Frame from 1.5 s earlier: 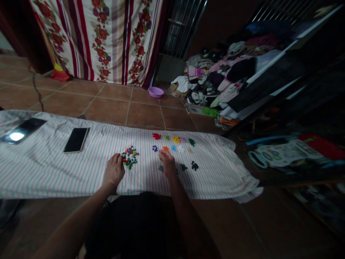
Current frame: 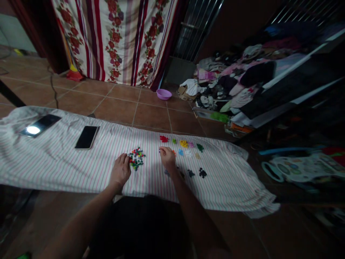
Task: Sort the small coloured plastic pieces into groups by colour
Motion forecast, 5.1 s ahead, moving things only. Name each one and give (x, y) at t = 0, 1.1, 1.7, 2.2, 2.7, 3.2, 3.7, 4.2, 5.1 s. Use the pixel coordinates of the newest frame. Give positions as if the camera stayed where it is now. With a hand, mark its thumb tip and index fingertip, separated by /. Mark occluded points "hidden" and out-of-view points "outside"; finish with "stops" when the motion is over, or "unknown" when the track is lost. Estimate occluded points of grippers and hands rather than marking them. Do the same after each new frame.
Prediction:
small orange plastic piece: hidden hidden (137, 150) (151, 151) (164, 152) (176, 153) (173, 152) hidden hidden
right hand: (162, 151)/(158, 150) (134, 152)/(131, 151) (138, 150)/(136, 150) unknown

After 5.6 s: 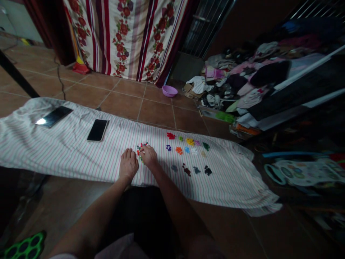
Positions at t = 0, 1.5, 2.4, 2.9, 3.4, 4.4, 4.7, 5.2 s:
small orange plastic piece: (142, 148) (153, 149) (184, 150) (181, 150) (181, 150) hidden hidden hidden
right hand: (141, 152)/(140, 152) (154, 149)/(151, 149) (186, 152)/(182, 151) (184, 153)/(180, 150) (185, 153)/(181, 150) (149, 161)/(146, 157) (148, 159)/(145, 154) (150, 158)/(148, 155)

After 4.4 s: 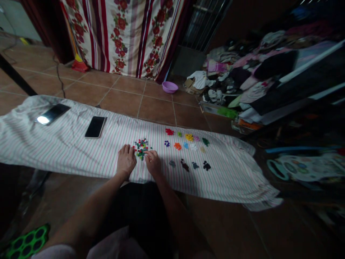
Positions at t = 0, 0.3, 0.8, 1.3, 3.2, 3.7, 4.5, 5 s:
small dark green plastic piece: hidden (145, 150) (147, 151) (150, 152) (210, 149) hidden hidden hidden
right hand: (147, 156)/(144, 153) (146, 155)/(143, 150) (148, 154)/(145, 151) (151, 154)/(151, 152) (210, 149)/(212, 150) unknown

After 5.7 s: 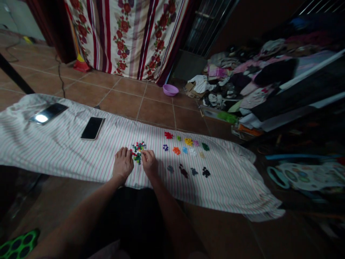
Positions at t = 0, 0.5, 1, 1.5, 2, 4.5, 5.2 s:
small grey plastic piece: (142, 152) (146, 152) (150, 155) (155, 158) (153, 166) (170, 169) hidden
left hand: (131, 157)/(131, 152) (131, 157)/(132, 153) (131, 158)/(132, 153) (131, 158)/(131, 154) (130, 158)/(131, 154) outside/(144, 249) (114, 160)/(116, 158)

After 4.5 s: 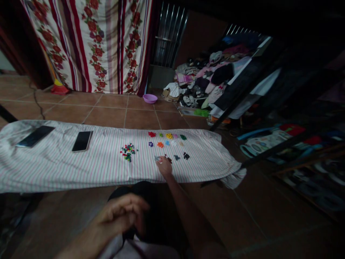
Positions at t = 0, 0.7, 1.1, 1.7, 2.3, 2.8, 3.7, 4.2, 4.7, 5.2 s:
small grey plastic piece: hidden hidden hidden hidden hidden hidden (134, 147) (136, 148) (136, 157) (150, 161)
left hand: (130, 204)/(137, 202) (107, 162)/(108, 161) (109, 158)/(107, 156) (111, 157)/(110, 154) stops
right hand: (158, 161)/(158, 159) (156, 160)/(159, 155) (147, 156)/(146, 155) (137, 152)/(133, 151) (136, 153)/(133, 153) (137, 153)/(133, 149) (137, 149)/(135, 147) (136, 147)/(136, 147) (137, 157)/(137, 156) (151, 163)/(149, 161)

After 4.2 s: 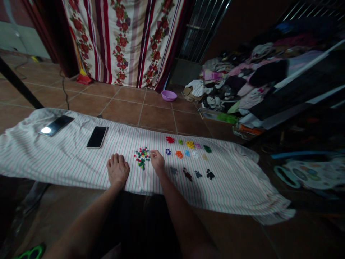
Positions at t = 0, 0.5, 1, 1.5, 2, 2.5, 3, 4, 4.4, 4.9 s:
small grey plastic piece: (151, 153) (150, 166) (165, 173) (174, 172) hidden hidden hidden hidden hidden hidden
small grey plastic piece: hidden hidden hidden hidden hidden hidden hidden (141, 151) (147, 158) (154, 167)
right hand: (151, 153)/(151, 152) (152, 166)/(151, 165) (166, 176)/(165, 172) (176, 178)/(174, 175) (175, 177)/(174, 174) (153, 168)/(150, 166) (139, 153)/(137, 152) (142, 154)/(140, 153) unknown

